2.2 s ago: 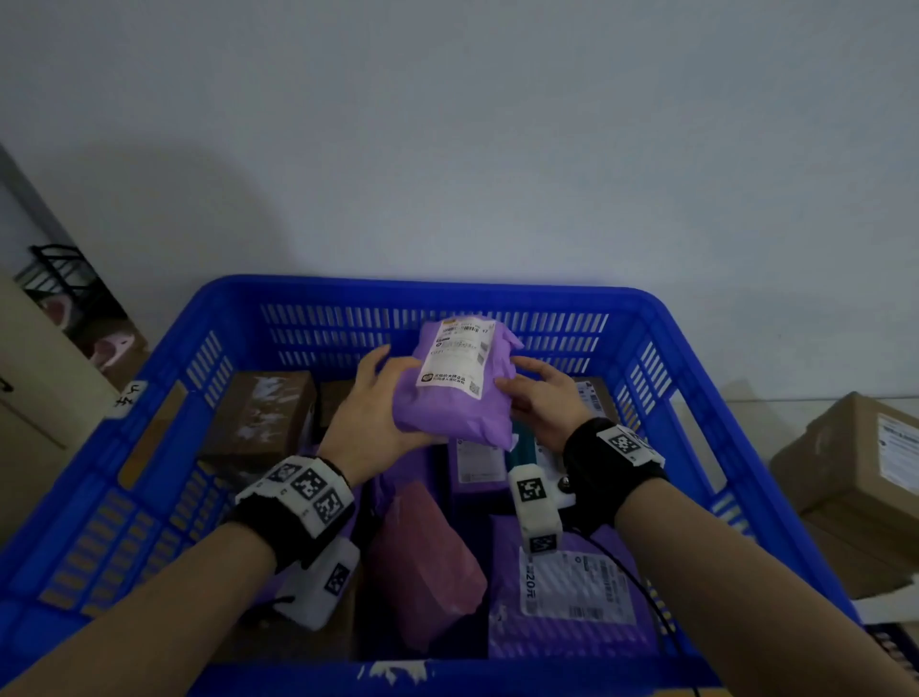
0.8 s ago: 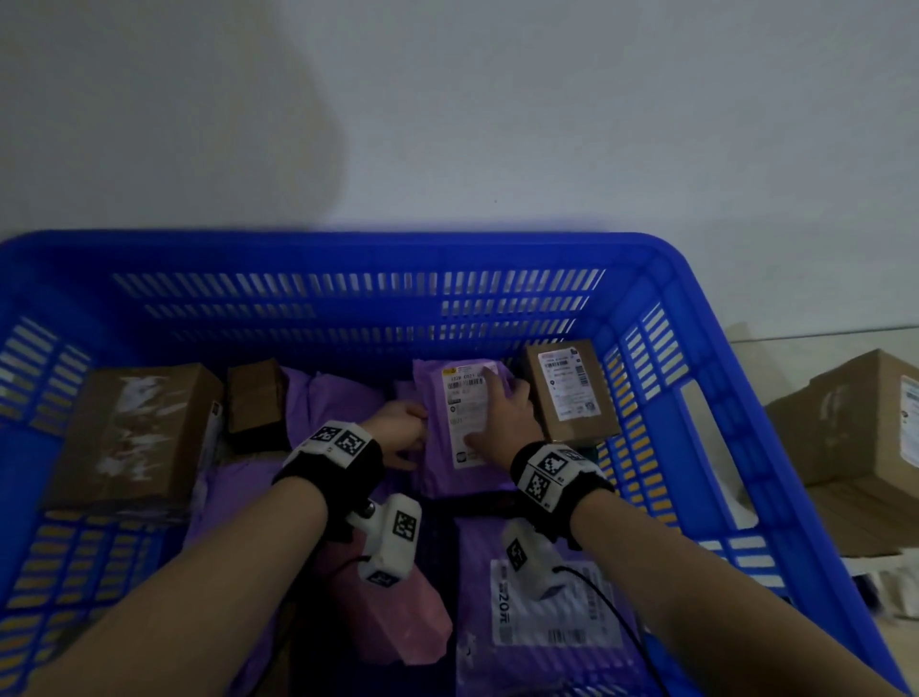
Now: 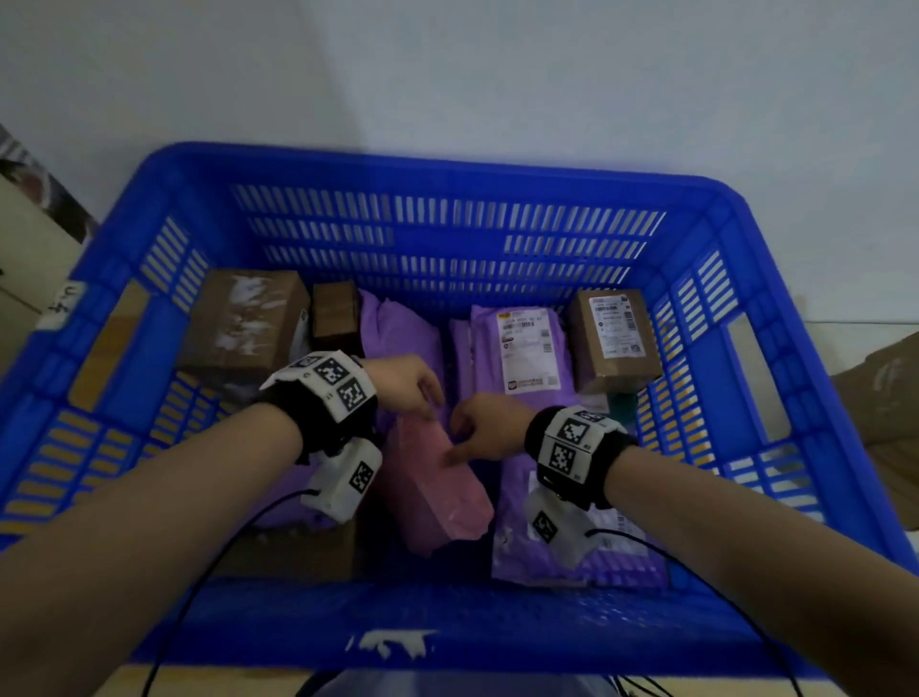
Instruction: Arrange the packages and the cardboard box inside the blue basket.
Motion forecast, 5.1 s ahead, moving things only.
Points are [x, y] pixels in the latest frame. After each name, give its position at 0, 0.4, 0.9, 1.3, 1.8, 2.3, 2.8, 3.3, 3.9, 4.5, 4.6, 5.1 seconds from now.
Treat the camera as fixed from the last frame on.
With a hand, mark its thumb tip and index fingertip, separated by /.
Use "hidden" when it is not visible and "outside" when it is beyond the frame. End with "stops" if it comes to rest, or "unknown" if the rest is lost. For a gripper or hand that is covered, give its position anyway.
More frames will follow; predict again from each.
pink mailer: [435, 481] [442, 454] [474, 361] [500, 291] [458, 267] [474, 295] [512, 347] [529, 333] [524, 341] [520, 363] stops
narrow purple mailer: [287, 492] [287, 492] [287, 492] [287, 492] [287, 492] [287, 492] [287, 492] [287, 492] [287, 492] [329, 443] stops
left hand: [432, 412]/[441, 400] [415, 415]/[432, 394] [436, 324]/[439, 273] [476, 362]/[455, 266] [429, 307]/[419, 295] [429, 313]/[428, 308] [468, 366]/[456, 348] [485, 364]/[479, 337] [454, 348]/[456, 330] [316, 362]/[335, 348] [320, 367]/[335, 350] [327, 363]/[332, 364]
right hand: [439, 461]/[459, 447] [456, 427]/[464, 421] [516, 321]/[526, 314] [557, 276]/[549, 264] [545, 264]/[546, 251] [523, 313]/[553, 255] [530, 363]/[557, 317] [522, 370]/[543, 318] [517, 346]/[540, 306] [344, 391]/[356, 361] [342, 389]/[352, 359] [339, 377]/[336, 372]

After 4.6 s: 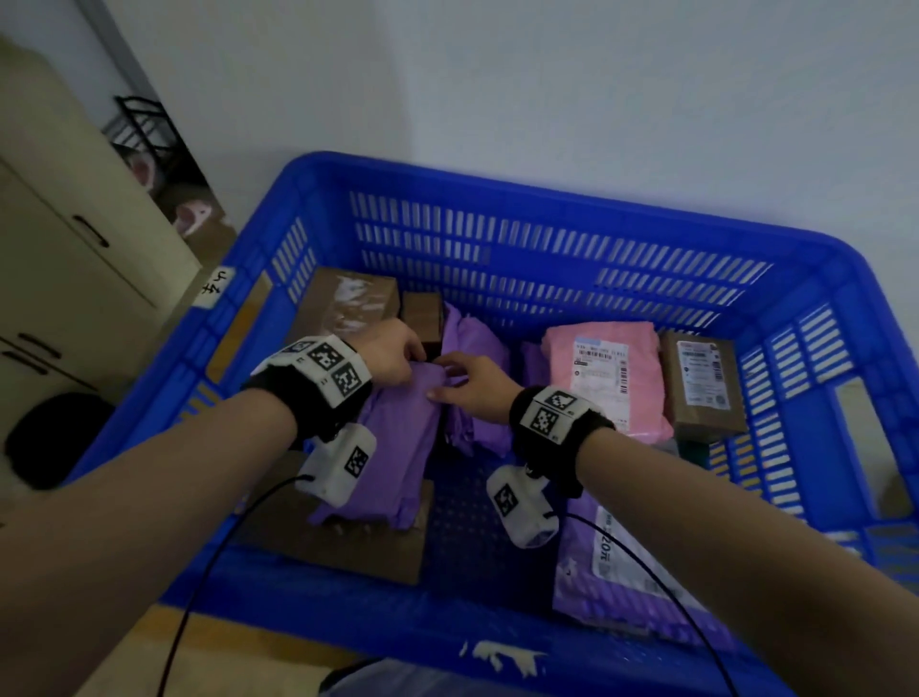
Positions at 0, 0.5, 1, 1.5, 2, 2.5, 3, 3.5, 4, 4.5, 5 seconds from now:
narrow purple mailer: [388, 446] [382, 460] [469, 363] [601, 347] [581, 337] [570, 353] [547, 403] [537, 411] [532, 454] [537, 497] [516, 508]
left hand: [409, 372]/[422, 357] [419, 369]/[419, 370] [440, 307]/[454, 308] [496, 339]/[529, 286] [507, 296]/[488, 277] [491, 359]/[485, 340] [523, 388]/[514, 363] [506, 392]/[501, 361] [497, 437]/[504, 409] [508, 483]/[519, 469] [502, 487]/[503, 476]
right hand: [425, 396]/[434, 368] [426, 383]/[422, 378] [519, 305]/[538, 307] [637, 342]/[652, 357] [645, 322]/[625, 350] [615, 350]/[614, 319] [592, 342]/[595, 319] [557, 434]/[567, 365] [556, 484]/[539, 424] [570, 519]/[554, 503] [615, 555]/[551, 520]

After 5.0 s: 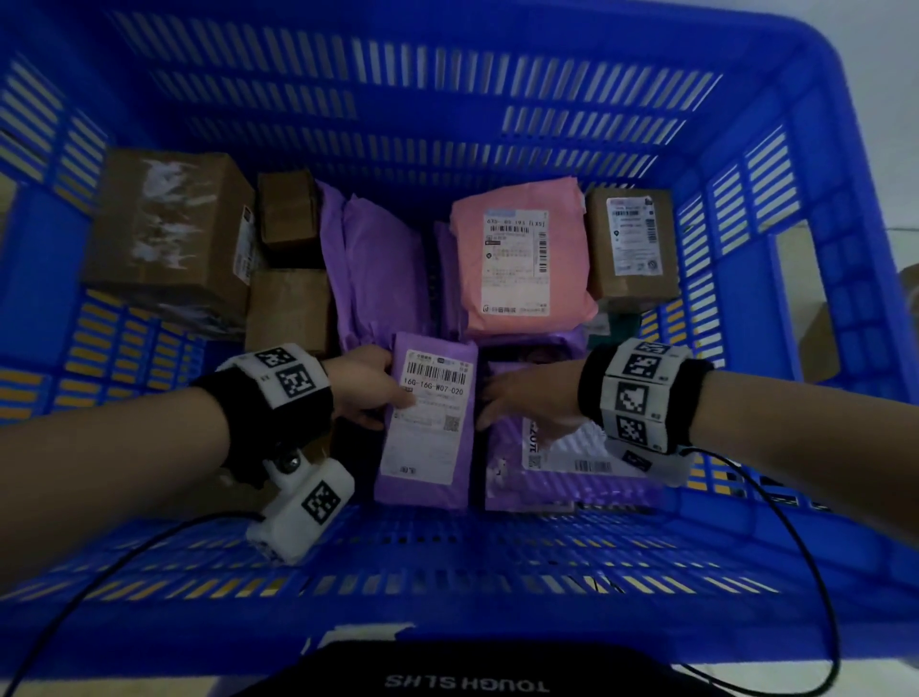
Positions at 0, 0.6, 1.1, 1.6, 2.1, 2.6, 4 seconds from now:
narrow purple mailer: [429, 421] [442, 431] [461, 427] [456, 443] stops
wide purple mailer: [386, 276] [386, 276] [386, 276] [386, 276] [368, 269] [378, 265] [493, 196]
purple mailer with white label: [335, 263] [335, 263] [335, 263] [335, 263] [335, 263] [320, 265] [366, 339]
left hand: [415, 399]/[419, 385] [428, 409]/[430, 406] [434, 413]/[447, 407] [394, 345]/[405, 331] [343, 304]/[364, 275] [335, 319]/[350, 309] [427, 223]/[425, 186]
right hand: [539, 448]/[476, 420] [534, 420]/[493, 426] [538, 427]/[495, 434] [448, 343]/[433, 323] [359, 318]/[385, 291] [387, 296]/[400, 288] [564, 219]/[584, 138]

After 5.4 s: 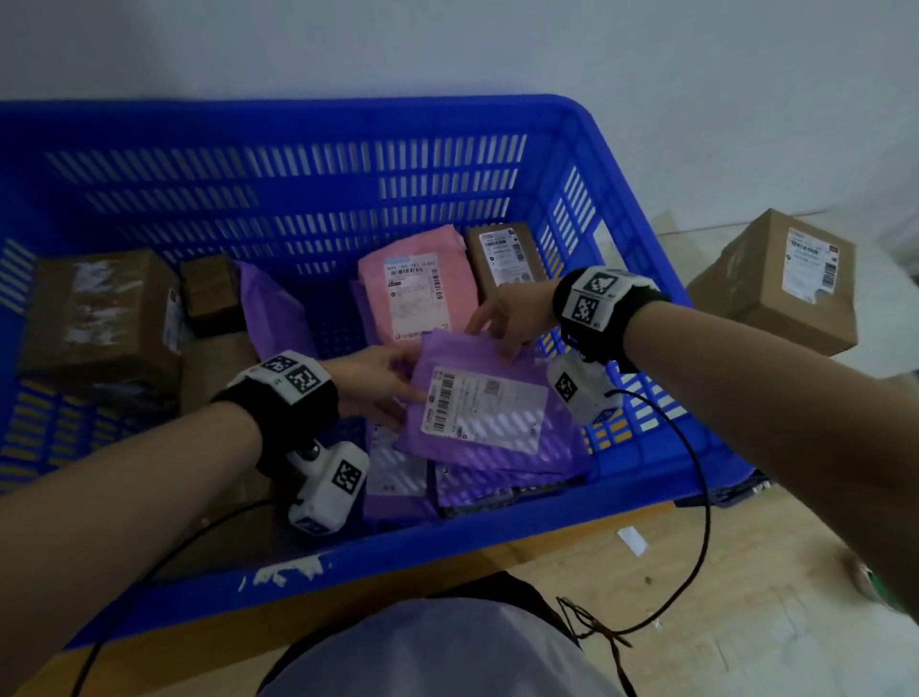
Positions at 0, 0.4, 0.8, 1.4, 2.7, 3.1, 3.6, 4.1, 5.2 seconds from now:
wide purple mailer: [488, 407] [507, 437] [497, 447] stops
purple mailer with white label: [276, 319] [276, 319] [276, 319] [226, 320] [272, 270] [288, 279] [291, 310] [319, 316] [314, 321]
left hand: [428, 398]/[440, 374] [435, 437]/[433, 435] [334, 340]/[354, 328] [198, 352]/[234, 334] [278, 309]/[289, 323] [257, 314]/[248, 304] [256, 332]/[258, 330] [304, 357]/[306, 356] [338, 386]/[335, 329]
right hand: [503, 364]/[465, 338] [507, 391]/[472, 372] [383, 326]/[370, 307] [231, 334]/[276, 315] [356, 262]/[345, 239] [344, 283]/[364, 255] [309, 343]/[338, 299] [341, 358]/[353, 306] [349, 355]/[349, 341]

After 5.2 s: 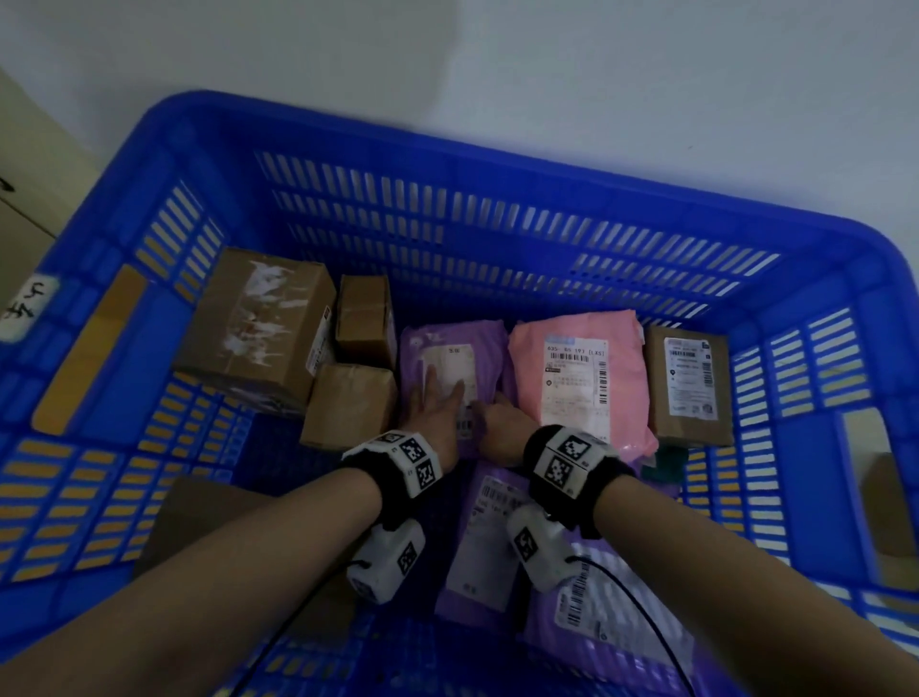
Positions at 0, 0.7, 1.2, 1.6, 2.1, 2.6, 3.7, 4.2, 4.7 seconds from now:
purple mailer with white label: [452, 382] [449, 383] [444, 408] stops
small cardboard box: [349, 407] [349, 407] [349, 407] [355, 407] [353, 416] [372, 400] [417, 321] [452, 415] [444, 474]
left hand: [447, 446]/[462, 379] [466, 439]/[468, 408] [397, 378]/[403, 390] [319, 424]/[310, 433] [317, 417]/[317, 422] [349, 336]/[339, 358] [412, 417]/[353, 283] [441, 438]/[408, 365] [444, 433]/[449, 398]
right hand: [473, 424]/[473, 400] [490, 427]/[490, 406] [438, 414]/[448, 386] [364, 425]/[378, 404] [374, 437]/[372, 387] [411, 426]/[395, 349] [515, 326]/[535, 283] [487, 429]/[503, 365] [480, 463]/[466, 405]

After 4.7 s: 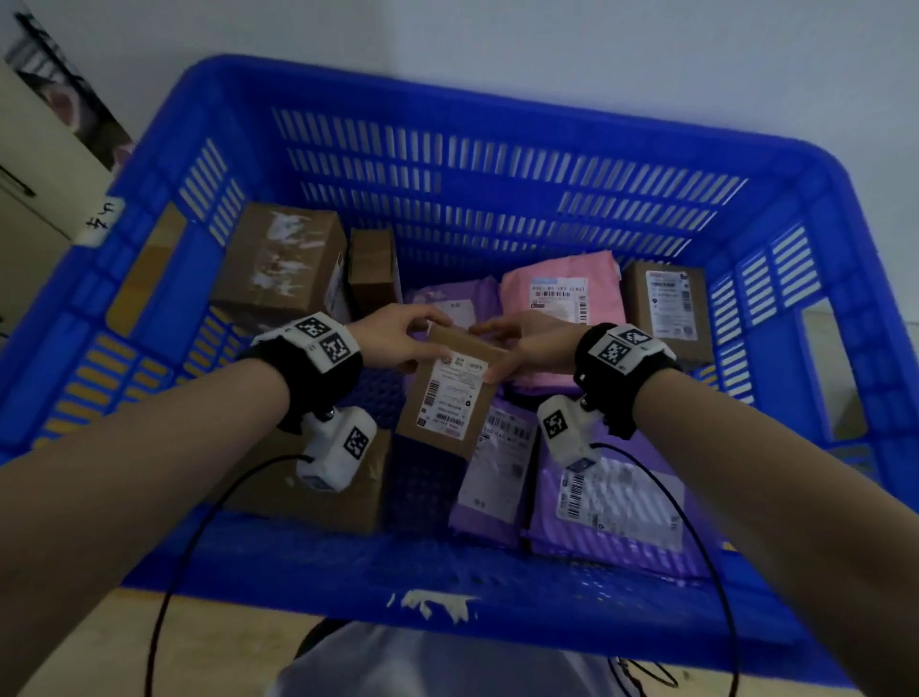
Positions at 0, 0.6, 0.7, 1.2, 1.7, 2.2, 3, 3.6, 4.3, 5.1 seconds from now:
small cardboard box: [451, 391] [435, 423] [435, 432] [432, 461] [431, 461] [431, 461] [431, 461] [431, 461] hidden hidden
narrow cardboard box: [373, 266] [373, 266] [373, 266] [373, 266] [373, 266] [378, 254] [399, 269] [445, 301] [435, 440] [427, 461]
left hand: [449, 352]/[452, 326] [432, 385]/[425, 365] [429, 394]/[426, 379] [419, 416]/[419, 410] [388, 321]/[350, 298] [374, 294]/[364, 277] [405, 221]/[392, 262] [402, 318]/[416, 317] [444, 383]/[434, 370] [445, 360]/[434, 351]
right hand: [483, 378]/[468, 336] [458, 401]/[441, 371] [456, 410]/[441, 382] [454, 420]/[445, 411] [417, 290]/[423, 277] [384, 271]/[396, 259] [426, 312]/[413, 252] [484, 279]/[485, 274] [459, 405]/[452, 391] [451, 380]/[455, 366]

